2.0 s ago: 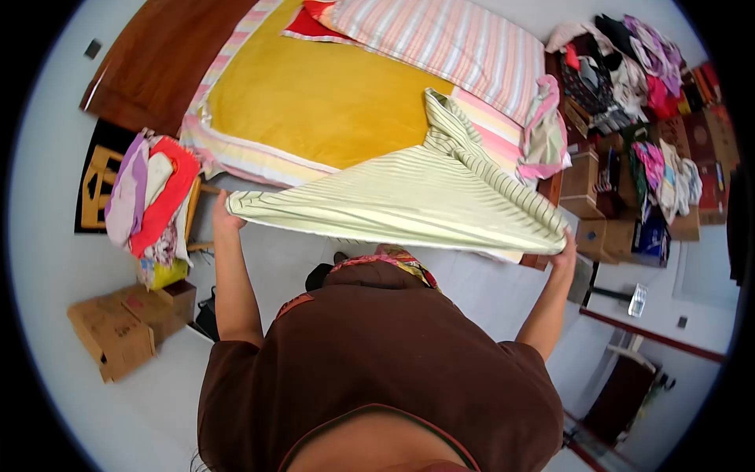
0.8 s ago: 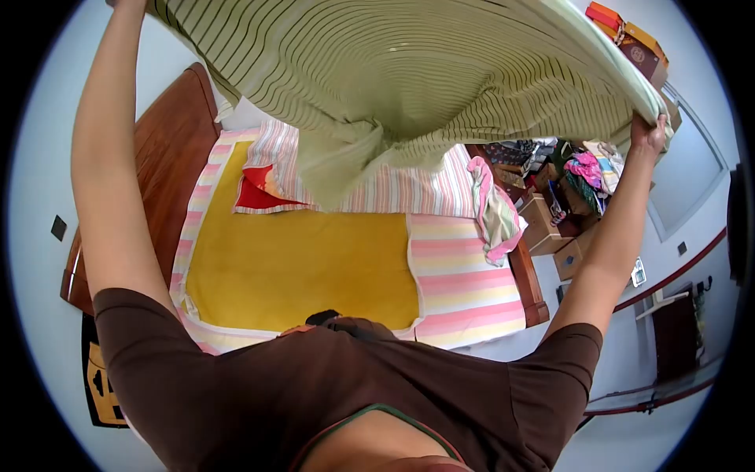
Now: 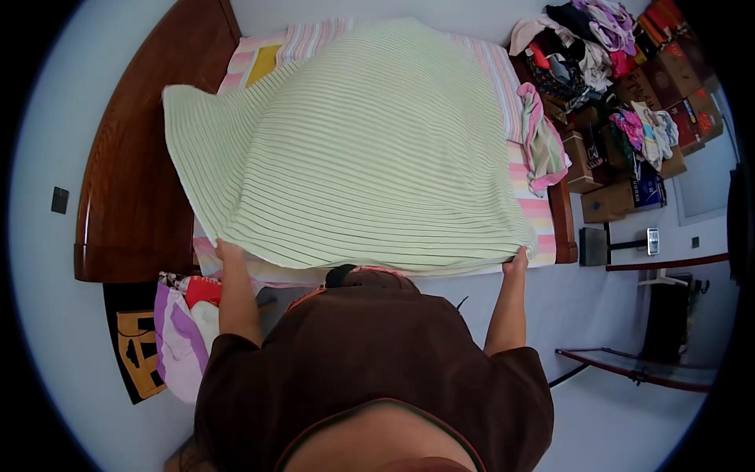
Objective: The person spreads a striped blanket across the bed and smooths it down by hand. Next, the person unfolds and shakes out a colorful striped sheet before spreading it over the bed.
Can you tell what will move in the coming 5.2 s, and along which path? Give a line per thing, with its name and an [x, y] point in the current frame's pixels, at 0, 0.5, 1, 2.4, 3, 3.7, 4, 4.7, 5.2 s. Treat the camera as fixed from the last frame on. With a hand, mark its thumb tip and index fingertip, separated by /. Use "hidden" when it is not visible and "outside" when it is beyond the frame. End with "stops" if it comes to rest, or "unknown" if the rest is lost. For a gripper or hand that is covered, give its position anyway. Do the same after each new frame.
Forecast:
pale green striped blanket: [366, 153] [363, 157] [387, 152] outside outside [403, 122] [404, 132] [428, 156] [419, 161]
left hand: [215, 232]/[221, 229] [240, 221]/[252, 217] [258, 284]/[255, 284] unknown
right hand: [526, 244]/[517, 241] [522, 271]/[515, 263] [540, 296]/[530, 294] unknown

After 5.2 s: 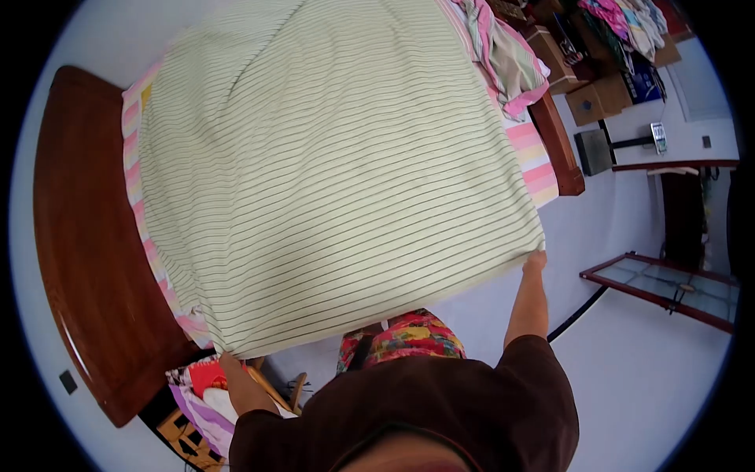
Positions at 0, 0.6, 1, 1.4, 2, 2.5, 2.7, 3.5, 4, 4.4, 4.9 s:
pale green striped blanket: [336, 159] [310, 152] [324, 156] [341, 157] [345, 166] [345, 164] [347, 157] [350, 136] [387, 145] [395, 158] [398, 174]
left hand: [225, 344]/[228, 344] [336, 247]/[325, 235] [448, 222]/[436, 215] [460, 238]/[450, 228] [452, 234]/[443, 208] [452, 252]/[448, 233] [465, 205]/[455, 206] [490, 120]/[485, 121] [524, 93]/[516, 96] [530, 101]/[527, 104] [502, 151]/[496, 139]
right hand: [537, 247]/[539, 246] [438, 241]/[435, 241] [501, 236]/[502, 233] [509, 229]/[513, 220] [491, 205]/[488, 200] [500, 205]/[508, 201] [505, 205]/[505, 207] [534, 203]/[533, 204] [552, 186]/[551, 186] [554, 180]/[553, 181] [552, 175]/[553, 172]

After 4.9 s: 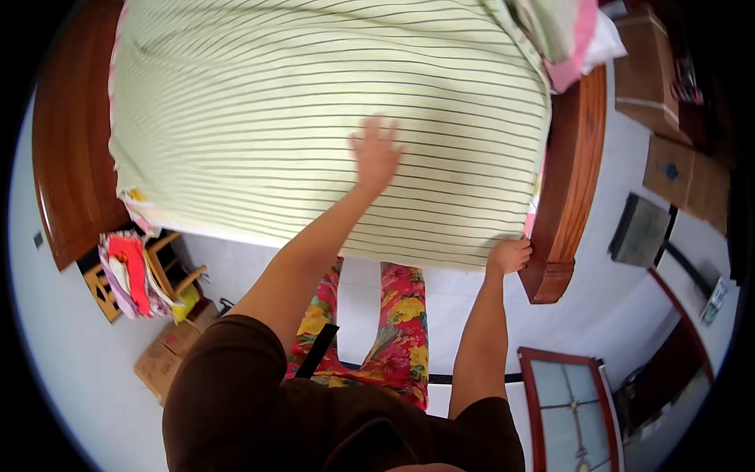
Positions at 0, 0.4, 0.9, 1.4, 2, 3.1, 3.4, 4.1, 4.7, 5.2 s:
pale green striped blanket: [324, 112] [326, 100] [326, 100] [326, 100] [326, 100] [173, 121] [172, 122] [169, 124] [182, 136] [172, 144]
left hand: [402, 150]/[396, 124] [307, 222]/[293, 194] [253, 282]/[258, 275] [164, 248]/[168, 245] [140, 215]/[146, 214] [121, 204]/[123, 205] [129, 218]/[131, 218] [116, 174]/[117, 172] [121, 131]/[119, 131] [114, 139]/[115, 137]
right hand: [514, 240]/[522, 236] [380, 241]/[380, 208] [271, 250]/[272, 225] [236, 232]/[236, 199] [206, 218]/[206, 202] [186, 214]/[188, 216] [183, 225]/[186, 225] [164, 220]/[164, 215] [166, 213]/[168, 214] [166, 213]/[167, 214]

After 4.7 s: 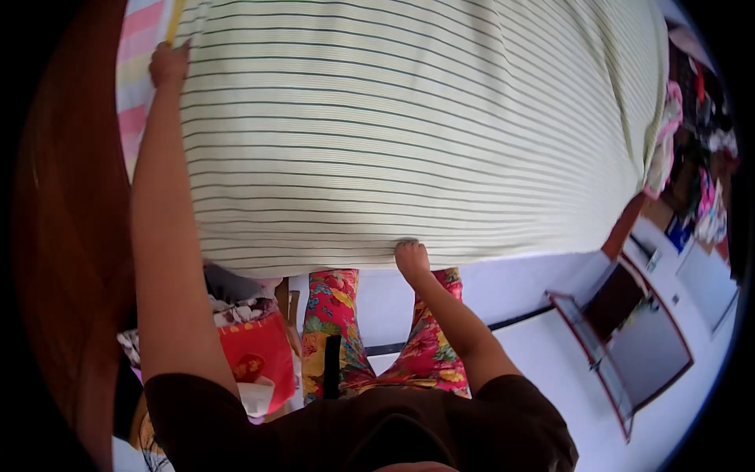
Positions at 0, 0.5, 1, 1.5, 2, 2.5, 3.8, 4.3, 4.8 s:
pale green striped blanket: [425, 118] [413, 126] [435, 115] [405, 71] [371, 93] [371, 112] [501, 47] stops
left hand: [185, 42]/[168, 43] [123, 72]/[119, 68] [133, 86]/[124, 77] [193, 201]/[181, 177] [161, 234]/[154, 232] [179, 250]/[176, 242] [338, 318]/[331, 303] [441, 376]/[438, 359] [445, 357]/[440, 336]
right hand: [401, 252]/[404, 253] [407, 252]/[408, 253] [401, 254]/[401, 256] [384, 254]/[390, 250] [381, 257]/[393, 256] [357, 258]/[336, 248] [454, 327]/[455, 319] [500, 355]/[500, 347] unknown

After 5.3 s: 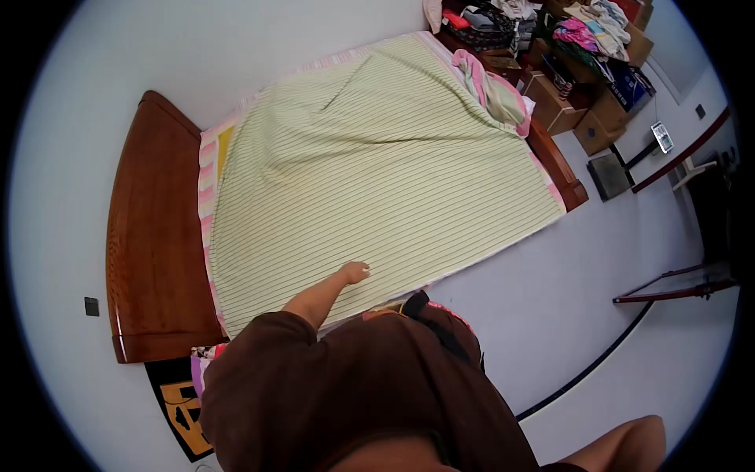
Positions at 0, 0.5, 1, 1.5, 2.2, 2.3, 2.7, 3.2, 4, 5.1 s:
left hand: [370, 276]/[369, 269] [455, 266]/[452, 260] [493, 203]/[488, 199] [558, 226]/[550, 224] [568, 177]/[561, 177] [573, 168]/[566, 167] [601, 155]/[595, 155] [584, 144]/[576, 147] [532, 90]/[521, 92] [514, 89]/[504, 100]
right hand: outside [693, 263]/[702, 251] [707, 178]/[711, 162] unknown

